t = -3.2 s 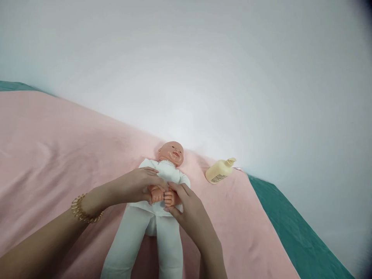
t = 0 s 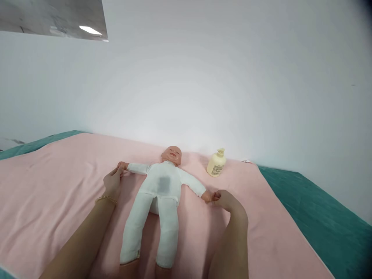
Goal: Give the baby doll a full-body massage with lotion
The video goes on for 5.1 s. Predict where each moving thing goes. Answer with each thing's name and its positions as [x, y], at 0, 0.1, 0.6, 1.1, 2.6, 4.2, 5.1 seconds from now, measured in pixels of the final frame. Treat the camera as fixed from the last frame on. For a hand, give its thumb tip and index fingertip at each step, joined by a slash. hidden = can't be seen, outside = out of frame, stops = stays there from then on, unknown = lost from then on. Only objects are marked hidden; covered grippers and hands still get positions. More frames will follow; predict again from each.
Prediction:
right hand: [212, 204]/[214, 200] [214, 204]/[216, 200] [213, 181]/[218, 178] [207, 162]/[208, 161] [197, 158]/[198, 157] [194, 207]/[200, 199] [198, 158]/[199, 155]

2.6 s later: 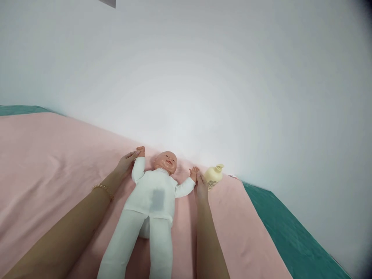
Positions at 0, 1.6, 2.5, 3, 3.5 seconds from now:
right hand: [195, 170]/[195, 169] [189, 231]/[194, 219] [196, 171]/[196, 167] [190, 168]/[189, 165] [172, 164]/[171, 162]

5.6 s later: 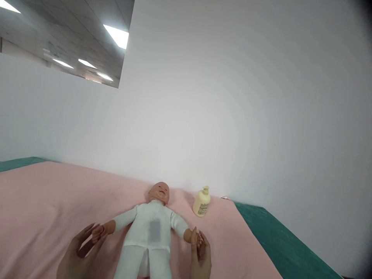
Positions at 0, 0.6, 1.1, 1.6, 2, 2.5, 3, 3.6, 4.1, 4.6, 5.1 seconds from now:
left hand: [103, 230]/[95, 225] [131, 184]/[130, 181] [146, 186]/[145, 191] [145, 186]/[144, 192] [138, 183]/[137, 183] [119, 208]/[109, 199] [102, 257]/[99, 238] [98, 240]/[90, 230] [113, 199]/[109, 195] [140, 185]/[142, 187] [140, 187]/[143, 188]
right hand: [181, 206]/[180, 203] [191, 197]/[187, 196] [168, 192]/[167, 190] [169, 192]/[167, 190] [187, 191]/[185, 192] [193, 227]/[201, 223] [177, 262]/[183, 251] [185, 251]/[193, 241] [194, 206]/[194, 202] [181, 193]/[178, 193] [182, 193]/[178, 195]

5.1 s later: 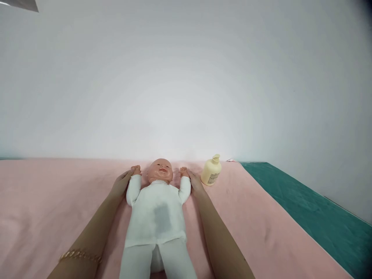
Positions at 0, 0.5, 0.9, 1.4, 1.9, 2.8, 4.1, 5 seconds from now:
baby doll in white: [157, 215] [157, 214] [157, 221] [155, 222] [156, 219] [158, 215] [157, 214] [156, 221]
left hand: [135, 170]/[139, 170] [115, 176]/[117, 173] [101, 208]/[92, 198] [91, 273]/[88, 254] [102, 274]/[97, 262] [114, 177]/[117, 173] [122, 171]/[125, 174] [95, 250]/[84, 237]
right hand: [187, 166]/[183, 169] [200, 174]/[198, 169] [208, 211]/[213, 196] [202, 254]/[206, 226] [199, 253]/[205, 226] [202, 177]/[198, 171] [190, 171]/[186, 168] [204, 254]/[211, 223]

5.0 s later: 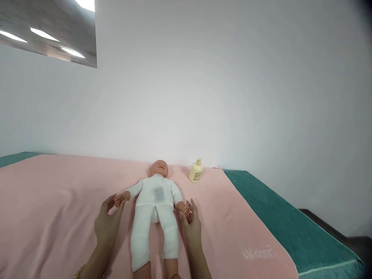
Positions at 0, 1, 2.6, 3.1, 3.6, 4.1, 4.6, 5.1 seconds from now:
left hand: [123, 201]/[115, 197] [120, 206]/[116, 203] [138, 166]/[139, 166] [129, 168]/[128, 164] [119, 185]/[116, 181] [119, 209]/[112, 202] [123, 215]/[121, 206] [122, 193]/[108, 185]
right hand: [183, 211]/[190, 200] [191, 203]/[195, 199] [179, 169]/[179, 167] unknown

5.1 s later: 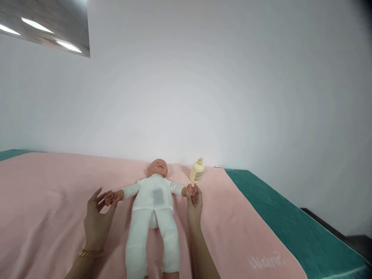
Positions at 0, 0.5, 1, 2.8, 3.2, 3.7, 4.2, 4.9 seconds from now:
left hand: [117, 196]/[101, 187] [133, 166]/[130, 160] [137, 166]/[138, 166] [109, 210]/[104, 206] [107, 198]/[101, 199] [109, 198]/[103, 199] [108, 198]/[103, 198] [101, 197]/[101, 196]
right hand: [189, 191]/[194, 185] [186, 169]/[186, 165] [177, 169]/[175, 171] [191, 208]/[193, 201] [195, 199]/[194, 195] [195, 200]/[193, 196] stops

